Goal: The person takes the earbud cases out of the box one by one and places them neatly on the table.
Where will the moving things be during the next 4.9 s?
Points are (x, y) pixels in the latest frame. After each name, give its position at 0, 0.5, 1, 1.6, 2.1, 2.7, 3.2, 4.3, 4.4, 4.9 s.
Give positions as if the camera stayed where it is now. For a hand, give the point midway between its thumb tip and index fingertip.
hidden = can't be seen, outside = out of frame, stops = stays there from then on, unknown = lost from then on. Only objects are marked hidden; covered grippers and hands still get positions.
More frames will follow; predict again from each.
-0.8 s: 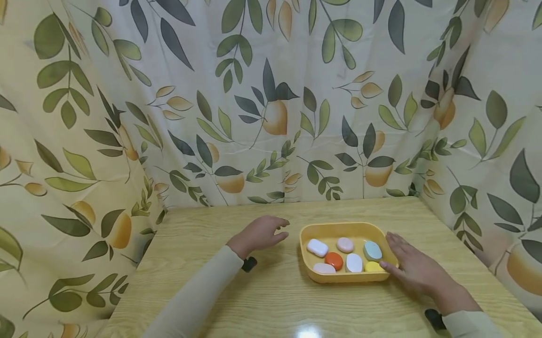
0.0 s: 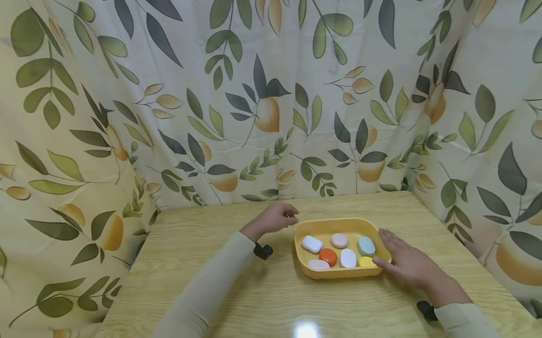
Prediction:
left hand: (308, 218) (316, 222) (323, 225) (332, 236) (329, 240) (328, 248) (331, 249) (333, 241) (332, 240) (329, 234)

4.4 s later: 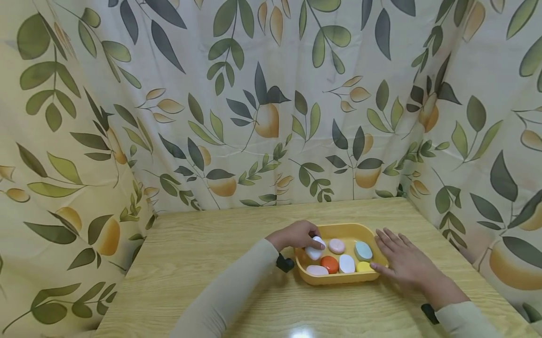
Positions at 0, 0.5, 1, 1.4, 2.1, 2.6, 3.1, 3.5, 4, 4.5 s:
white rectangular earbud case: (315, 248) (313, 243) (310, 239) (298, 237) (280, 239) (269, 242) (266, 245) stops
left hand: (331, 245) (328, 238) (324, 234) (312, 232) (293, 234) (283, 237) (279, 240) (280, 241) stops

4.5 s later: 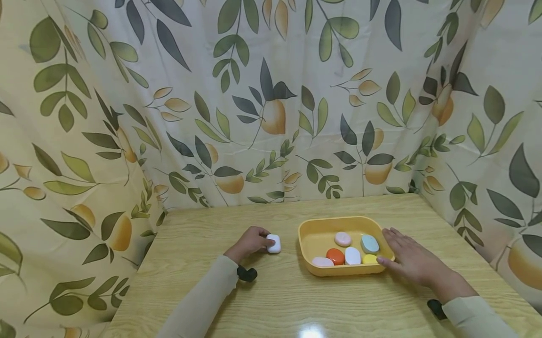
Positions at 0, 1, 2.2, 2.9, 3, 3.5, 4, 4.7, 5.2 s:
left hand: (284, 240) (284, 240) (283, 235) (283, 231) (285, 228) (296, 223) (306, 222) (317, 223) (324, 228)

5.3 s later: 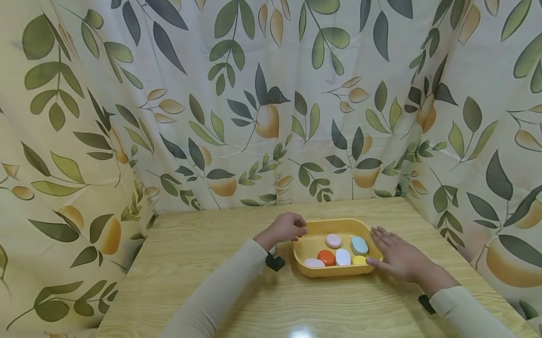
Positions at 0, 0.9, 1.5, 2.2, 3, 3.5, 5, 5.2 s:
round red-orange earbud case: (326, 258) (326, 258) (326, 258) (326, 258) (329, 258) (331, 257) (325, 246) (321, 242)
left hand: (317, 230) (329, 241) (330, 247) (335, 251) (333, 256) (339, 257) (336, 243) (331, 240)

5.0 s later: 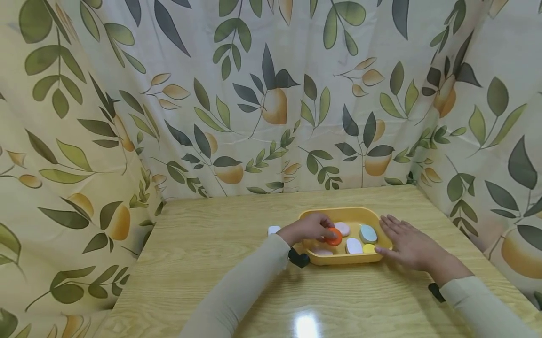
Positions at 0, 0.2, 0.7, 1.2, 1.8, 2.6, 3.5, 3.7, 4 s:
round red-orange earbud case: (334, 237) (330, 232) (320, 228) (304, 223) (288, 221) (269, 223) (258, 227) stops
left hand: (345, 234) (340, 230) (331, 225) (315, 219) (298, 217) (280, 219) (268, 223) stops

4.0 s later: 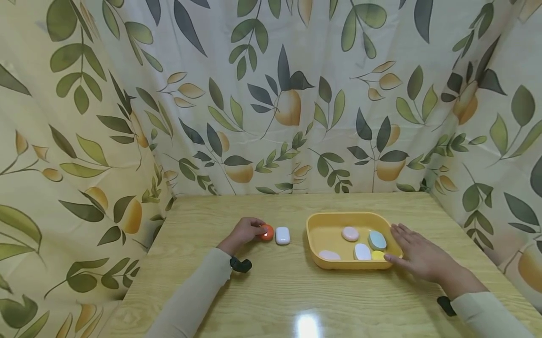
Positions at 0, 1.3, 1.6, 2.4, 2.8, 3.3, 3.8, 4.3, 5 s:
left hand: (277, 228) (277, 232) (277, 234) (277, 236) (277, 236) (277, 225) (288, 217) (304, 212) (320, 215)

